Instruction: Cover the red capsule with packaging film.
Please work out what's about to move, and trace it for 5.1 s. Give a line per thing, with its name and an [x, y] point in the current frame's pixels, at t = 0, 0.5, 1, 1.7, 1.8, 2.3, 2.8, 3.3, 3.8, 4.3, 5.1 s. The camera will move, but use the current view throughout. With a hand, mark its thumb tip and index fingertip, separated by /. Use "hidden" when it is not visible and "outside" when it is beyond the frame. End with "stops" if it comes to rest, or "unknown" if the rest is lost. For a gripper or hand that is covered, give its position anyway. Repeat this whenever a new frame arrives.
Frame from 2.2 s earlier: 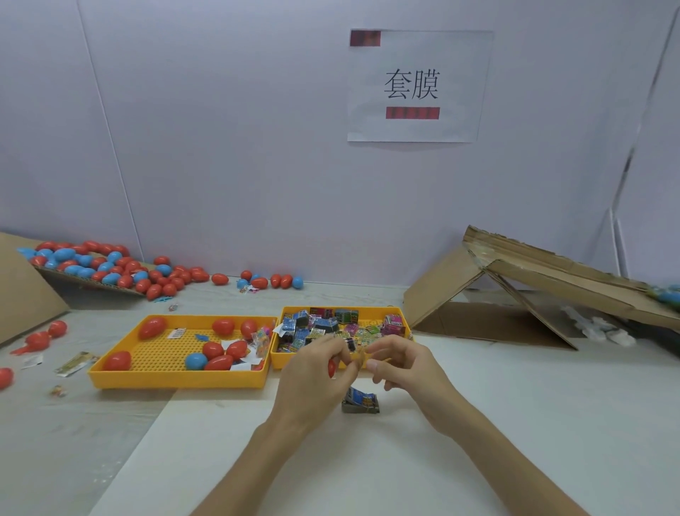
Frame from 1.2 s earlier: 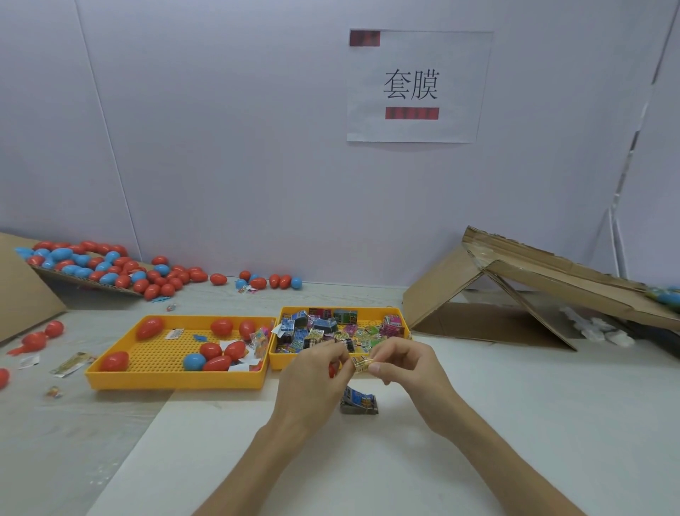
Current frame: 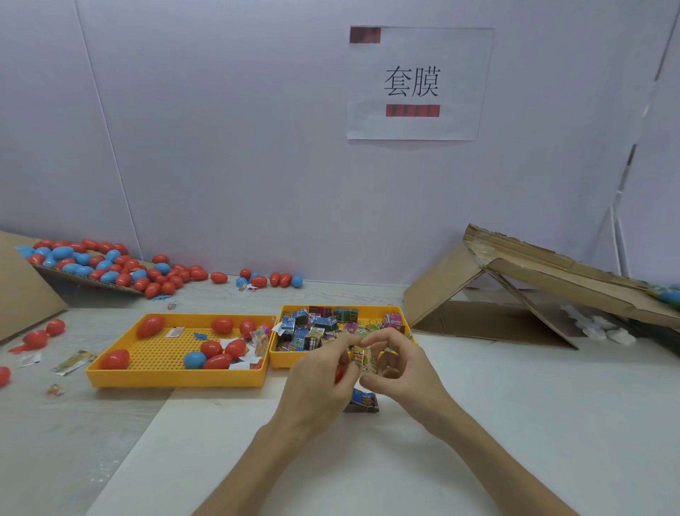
red plastic egg capsule: [339, 372] [339, 371] [337, 367] [340, 371] [341, 372] [346, 382] [347, 376] [340, 352] [343, 338] [349, 338] [351, 339]
gold printed film sleeve: [362, 359] [364, 355] [362, 352] [354, 359] [354, 360] [361, 381] [360, 375] [380, 357] [373, 346] [371, 339] [366, 338]
left hand: [356, 360]/[369, 342] [374, 364]/[365, 353] [365, 366]/[361, 356] [369, 363]/[367, 369] [373, 365]/[362, 373] [374, 385]/[362, 377] [372, 382]/[364, 370] [347, 366]/[355, 324] [341, 334]/[340, 319] [355, 344]/[350, 323] [350, 337]/[352, 326]
right hand: [359, 380]/[361, 349] [376, 359]/[373, 342] [369, 372]/[367, 339] [363, 361]/[357, 347] [363, 360]/[359, 346] [358, 366]/[361, 366] [357, 371]/[368, 381] [382, 345]/[384, 352] [387, 348]/[378, 345] [385, 351]/[373, 333] [384, 348]/[370, 329]

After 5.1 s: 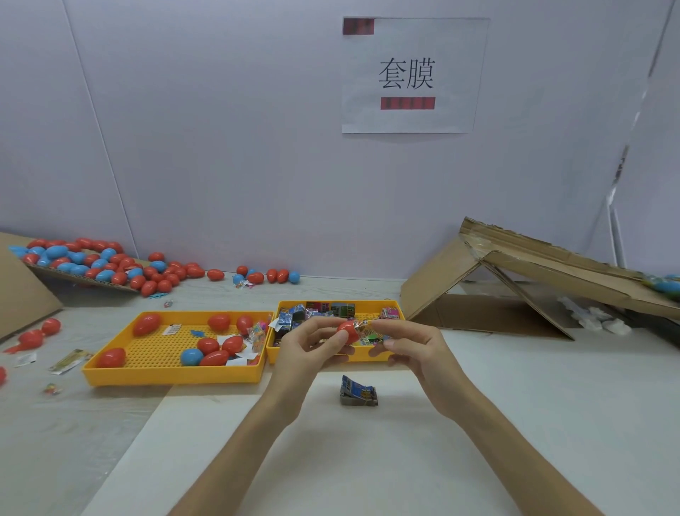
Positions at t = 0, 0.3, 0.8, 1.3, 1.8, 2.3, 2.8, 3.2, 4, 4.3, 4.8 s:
red plastic egg capsule: [347, 333] [343, 334] [343, 336] [341, 336] [348, 340] [349, 339] [349, 340] [351, 339] [348, 341] [345, 338] [355, 345]
gold printed film sleeve: [362, 332] [358, 331] [358, 334] [357, 333] [363, 339] [365, 338] [362, 339] [364, 339] [360, 342] [357, 337] [365, 346]
left hand: [347, 331]/[349, 321] [352, 336]/[347, 327] [348, 339]/[346, 332] [350, 339]/[343, 331] [363, 343]/[352, 332] [351, 340]/[351, 328] [352, 340]/[351, 329] [354, 342]/[352, 331] [354, 341]/[347, 332] [349, 339]/[344, 331] [359, 347]/[357, 334]
right hand: [380, 342]/[366, 323] [375, 344]/[360, 324] [386, 344]/[367, 332] [369, 339]/[367, 335] [366, 343]/[365, 347] [370, 340]/[364, 340] [366, 344]/[361, 343] [367, 345]/[363, 345] [367, 347]/[358, 347] [366, 345]/[364, 331] [356, 357]/[358, 331]

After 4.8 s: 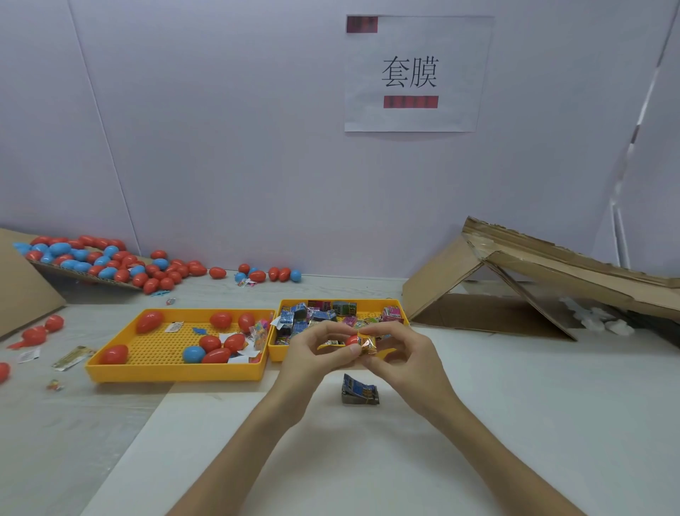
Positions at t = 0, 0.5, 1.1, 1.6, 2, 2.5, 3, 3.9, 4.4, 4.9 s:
gold printed film sleeve: [367, 345] [366, 342] [361, 344] [357, 343] [357, 342] [361, 345] [363, 339] [371, 350] [358, 333] [362, 336]
left hand: [361, 345]/[359, 333] [359, 339]/[363, 328] [361, 342]/[372, 327] [352, 340]/[368, 323] [354, 345]/[368, 319] [357, 349]/[371, 318] [359, 349]/[364, 313] [366, 354]/[369, 322] [348, 328]/[364, 322] [352, 333]/[358, 337]
right hand: [358, 356]/[360, 330] [358, 354]/[362, 332] [354, 358]/[351, 331] [351, 356]/[348, 326] [366, 338]/[360, 326] [371, 336]/[360, 326] [373, 328]/[359, 321] [377, 329]/[367, 339] [366, 339]/[370, 333] [372, 338]/[368, 327]

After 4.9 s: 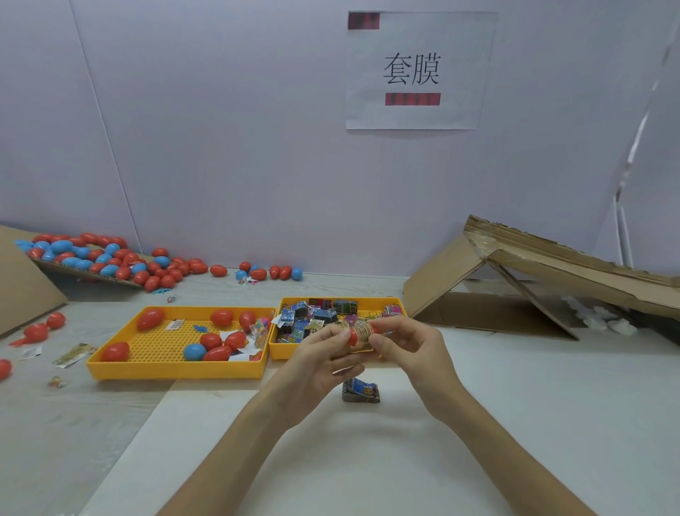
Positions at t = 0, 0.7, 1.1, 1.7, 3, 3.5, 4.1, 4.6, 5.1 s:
red plastic egg capsule: [360, 334] [358, 334] [359, 336] [359, 336] [363, 344] [367, 344] [373, 331] [524, 240] hidden
gold printed film sleeve: [362, 334] [362, 334] [363, 337] [364, 333] [367, 344] [368, 343] [373, 331] [524, 240] hidden
left hand: [353, 331]/[359, 336] [355, 324]/[367, 328] [355, 325]/[371, 322] [352, 324]/[368, 329] [362, 335]/[368, 343] [368, 333]/[362, 343] [350, 336]/[352, 334] [379, 398]/[383, 387] [357, 388]/[363, 353]
right hand: [373, 337]/[369, 326] [372, 335]/[365, 323] [374, 338]/[366, 327] [370, 334]/[366, 313] [352, 363]/[360, 332] [359, 358]/[361, 337] [370, 340]/[372, 320] [456, 239]/[442, 241] [380, 383]/[359, 379]

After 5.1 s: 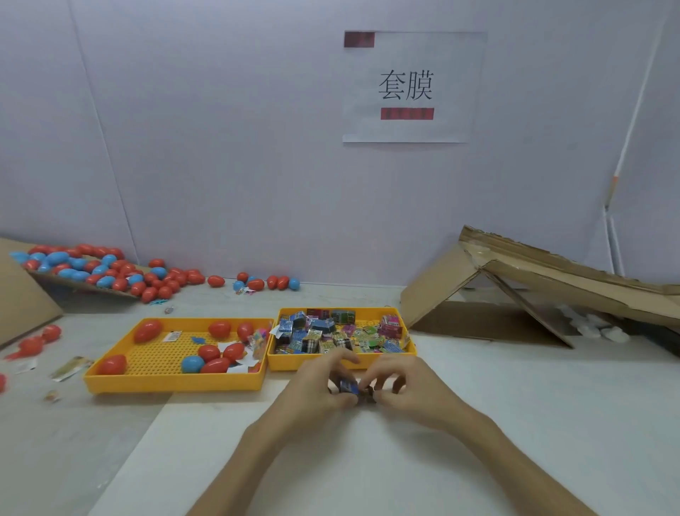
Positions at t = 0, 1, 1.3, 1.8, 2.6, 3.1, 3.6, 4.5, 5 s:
bundle of folded film sleeves: [356, 392] [354, 377] [356, 380] [365, 391] stops
blue printed film sleeve: [352, 387] [353, 374] [355, 377] [348, 373] [365, 353] [359, 348] [361, 358] [358, 362] [362, 363]
left hand: [356, 398]/[362, 363] [368, 377]/[367, 352] [368, 381]/[370, 354] [369, 393]/[366, 369] [358, 356]/[366, 365] [357, 354]/[356, 360] [365, 368]/[361, 366] [355, 354]/[351, 343] [358, 359]/[361, 350]
right hand: [379, 393]/[358, 389] [361, 373]/[358, 378] [366, 378]/[364, 383] [354, 364]/[352, 372] [367, 351]/[371, 350] [365, 351]/[367, 353] [364, 358]/[366, 347] [359, 359]/[361, 352] [367, 373]/[372, 366]

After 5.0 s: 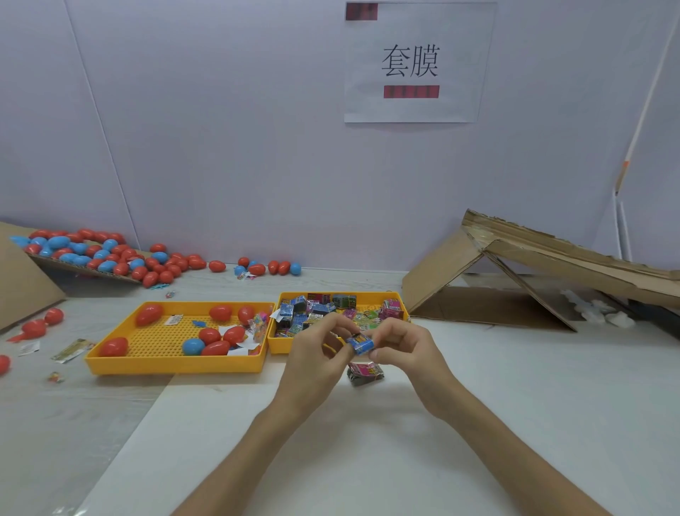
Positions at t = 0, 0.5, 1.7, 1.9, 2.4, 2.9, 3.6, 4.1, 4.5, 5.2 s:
blue printed film sleeve: [361, 346] [353, 342] [359, 346] [371, 342] [377, 341] [370, 340] [362, 331] [368, 331] stops
left hand: [358, 342]/[361, 333] [336, 335]/[345, 330] [366, 352]/[356, 343] [376, 357]/[364, 346] [376, 346]/[381, 349] [366, 348]/[373, 354] [358, 338]/[364, 345] [363, 345]/[367, 346] [362, 340]/[369, 336] [236, 328]/[226, 317]
right hand: [367, 356]/[372, 349] [367, 343]/[354, 341] [364, 349]/[362, 341] [374, 340]/[369, 334] [378, 336]/[375, 328] [374, 341]/[379, 338] [374, 334]/[371, 312] [378, 333]/[372, 311] [381, 333]/[382, 312] [389, 335]/[377, 308]

